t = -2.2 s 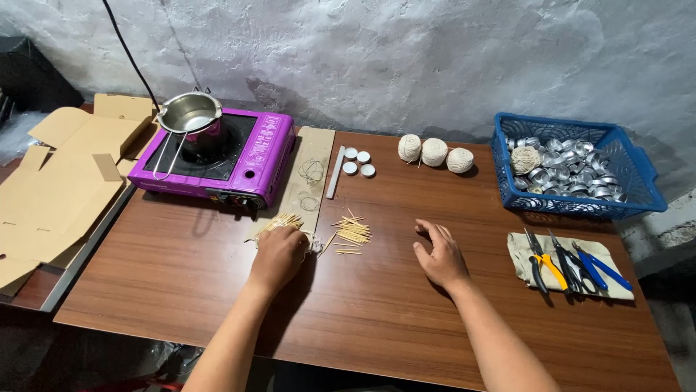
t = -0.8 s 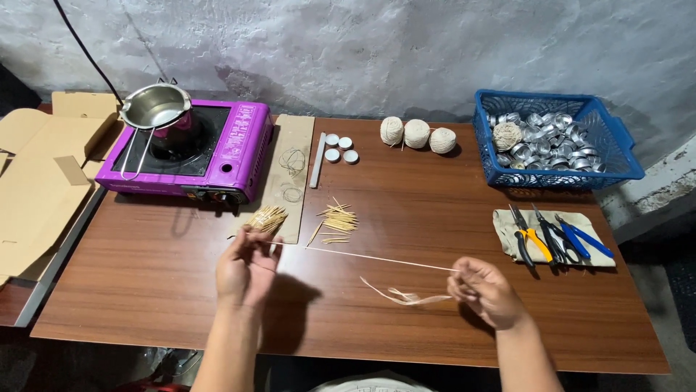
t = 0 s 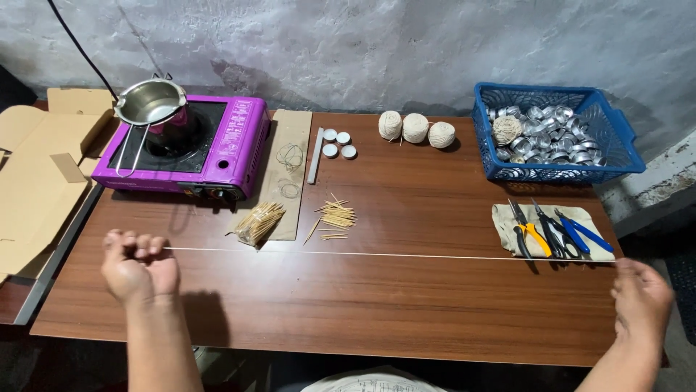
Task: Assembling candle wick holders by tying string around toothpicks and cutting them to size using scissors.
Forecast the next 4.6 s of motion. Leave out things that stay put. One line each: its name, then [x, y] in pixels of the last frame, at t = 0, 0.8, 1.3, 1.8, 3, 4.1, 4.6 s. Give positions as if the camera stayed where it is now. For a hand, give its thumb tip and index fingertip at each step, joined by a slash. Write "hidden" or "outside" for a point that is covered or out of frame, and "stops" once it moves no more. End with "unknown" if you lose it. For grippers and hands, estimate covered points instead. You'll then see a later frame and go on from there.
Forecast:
length of white string: [386, 255] [295, 283] [326, 287] [325, 288] [295, 281] [289, 279] [289, 280]
wooden toothpick: [312, 231] [312, 231] [315, 227] [318, 223] [387, 235] [396, 242] [396, 243]
left hand: [126, 237]/[115, 237] [383, 267]/[384, 267] [325, 237]/[324, 225] [308, 230]/[304, 229] [384, 242]/[390, 237] [394, 253]/[398, 247] [393, 255]/[398, 249]
right hand: [620, 259]/[617, 263] [386, 266]/[383, 271] [392, 248]/[392, 254] [391, 254]/[391, 260] [390, 254]/[392, 259] [406, 233]/[403, 232] [408, 231]/[404, 231]

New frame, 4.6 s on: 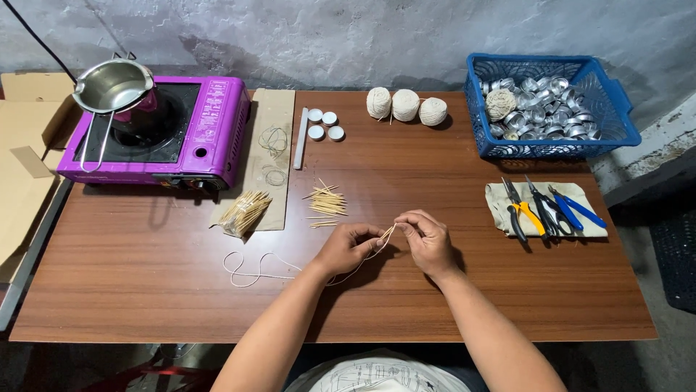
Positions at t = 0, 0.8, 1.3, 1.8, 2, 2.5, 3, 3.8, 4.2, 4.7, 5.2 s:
left hand: [385, 244]/[389, 238] [383, 242]/[389, 236] [384, 241]/[389, 235] [383, 237]/[388, 230] [382, 236]/[386, 228] [374, 233]/[382, 225] [377, 235]/[385, 227] [377, 237]/[383, 229] [378, 241]/[384, 232] [387, 243]/[387, 236] [382, 237]/[386, 237]
right hand: [399, 220]/[395, 220] [396, 223]/[394, 225] [393, 229]/[388, 225] [385, 235]/[385, 218] [386, 233]/[399, 220] [388, 236]/[390, 238] [387, 232]/[388, 213] [390, 231]/[387, 216] [390, 228]/[386, 224] [392, 230]/[387, 226] [395, 228]/[389, 217]

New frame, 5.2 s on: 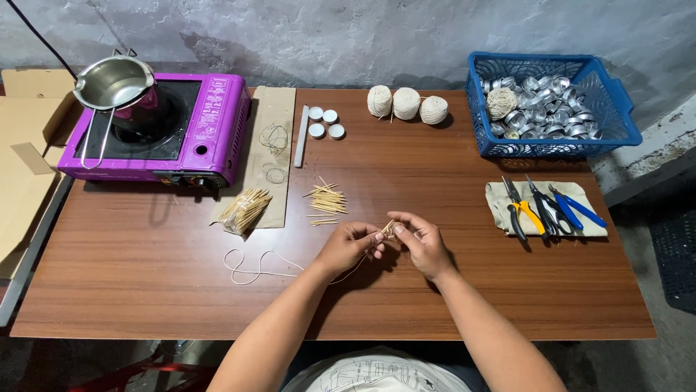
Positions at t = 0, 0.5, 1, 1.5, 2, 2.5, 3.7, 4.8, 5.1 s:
right hand: [395, 226]/[389, 215] [389, 233]/[385, 226] [388, 231]/[387, 226] [391, 234]/[396, 208] [387, 230]/[384, 228] [390, 231]/[385, 227] [386, 232]/[384, 234] [393, 231]/[383, 219] [389, 234]/[381, 234]

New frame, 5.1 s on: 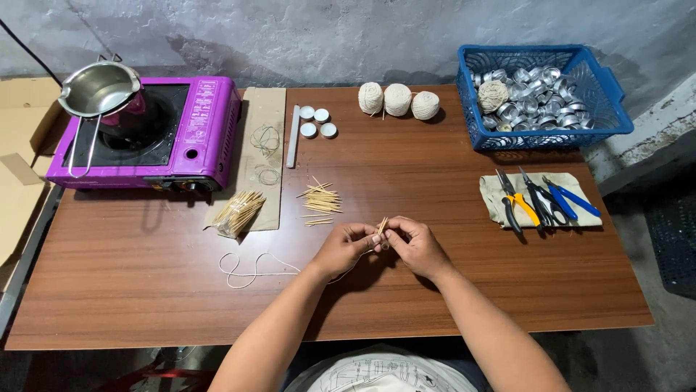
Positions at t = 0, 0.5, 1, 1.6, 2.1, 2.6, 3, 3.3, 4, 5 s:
wooden toothpick: [382, 226] [381, 224] [381, 224] [383, 224] [383, 225] [383, 225] [382, 225] [378, 222] [368, 225] [369, 225]
black-handled scissors: [549, 204] [549, 204] [549, 204] [549, 204] [549, 204] [549, 204] [542, 198] [556, 195] [421, 267] [397, 269]
small black cutting pliers: [534, 194] [534, 194] [534, 192] [534, 190] [570, 183] [560, 190] [568, 189] stops
left hand: [381, 236]/[384, 236] [379, 234]/[383, 234] [380, 235]/[384, 234] [381, 236]/[385, 235] [380, 235]/[382, 241] [380, 236]/[382, 243] [380, 236]/[382, 242] [374, 231]/[379, 235] [365, 237]/[368, 240] [360, 235]/[357, 233]
right hand: [384, 232]/[376, 232] [404, 217]/[398, 211] [509, 188]/[508, 179] [534, 208]/[539, 205] [579, 187]/[571, 183] [564, 201]/[569, 192] [547, 218]/[554, 204] [560, 216]/[569, 205] [421, 292]/[398, 272] [411, 281]/[383, 282]

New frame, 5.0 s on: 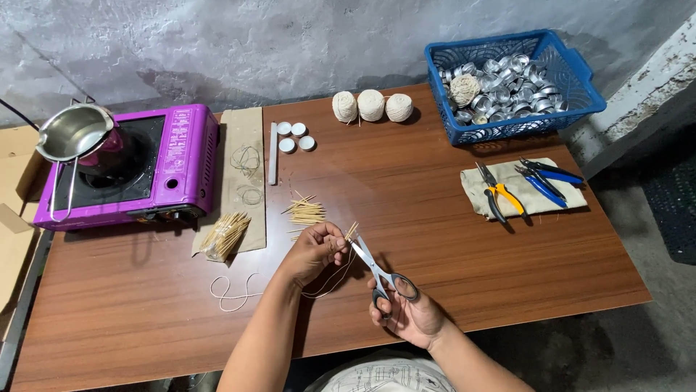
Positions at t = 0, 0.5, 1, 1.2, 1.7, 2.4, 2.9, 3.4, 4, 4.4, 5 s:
length of white string: [250, 294] [250, 295] [252, 293] [253, 293] [250, 292] [257, 292] [299, 287] [300, 290] [258, 290] stops
wooden toothpick: [351, 231] [350, 231] [354, 226] [356, 227] [362, 234] [362, 238] [364, 238] [366, 237] [376, 228] [380, 226] [381, 225]
black-handled scissors: [377, 272] [378, 272] [432, 238] [438, 240] [446, 249] stops
small coil of thin wire: [251, 196] [251, 196] [251, 196] [251, 196] [251, 196] [251, 196] hidden hidden [312, 179] [337, 211] [351, 223]
left hand: [344, 242]/[340, 241] [343, 243]/[340, 242] [351, 236]/[351, 232] [353, 236]/[353, 232] [358, 241]/[360, 237] [361, 244]/[362, 239] [266, 194]/[262, 186] [256, 196]/[254, 192] [309, 170]/[314, 168] [326, 192]/[336, 204] [354, 213]/[352, 223]
right hand: [397, 282]/[370, 286] [389, 287]/[372, 285] [434, 261]/[439, 242] [445, 259]/[445, 243] [372, 236]/[364, 218] [362, 230]/[359, 236] [372, 224]/[367, 226] [374, 223]/[370, 225] [385, 214]/[380, 215] [389, 212]/[385, 212] [392, 212]/[387, 211]

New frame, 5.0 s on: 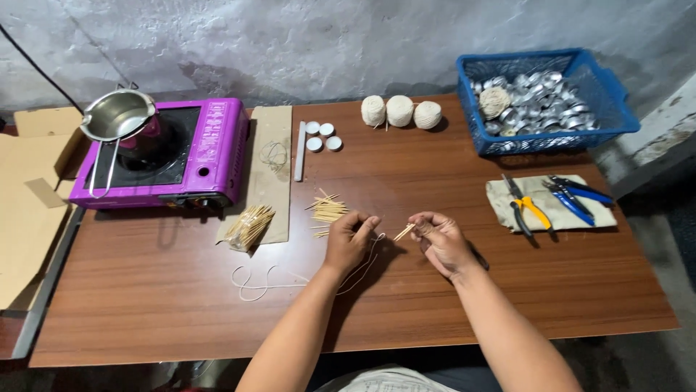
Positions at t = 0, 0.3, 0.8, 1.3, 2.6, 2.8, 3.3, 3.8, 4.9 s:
wooden toothpick: [403, 232] [405, 232] [405, 232] [402, 234] [357, 202] [362, 207] [386, 229] [385, 225] [385, 236]
small coil of thin wire: [375, 226] [378, 227] [383, 228] [388, 228] [386, 227] [386, 230] [396, 235] [397, 234] [407, 234]
left hand: [378, 217]/[375, 227] [377, 220]/[373, 225] [391, 241]/[389, 239] [393, 236]/[399, 233] [358, 212]/[362, 214] [362, 215]/[365, 218] [389, 240]/[392, 242] [388, 231]/[392, 236] [384, 240]/[382, 245]
right hand: [415, 220]/[410, 218] [415, 219]/[411, 218] [418, 220]/[413, 219] [413, 220]/[409, 221] [399, 238]/[397, 231] [399, 233]/[398, 230] [403, 231]/[399, 229] [408, 226]/[399, 222] [426, 208]/[426, 213]

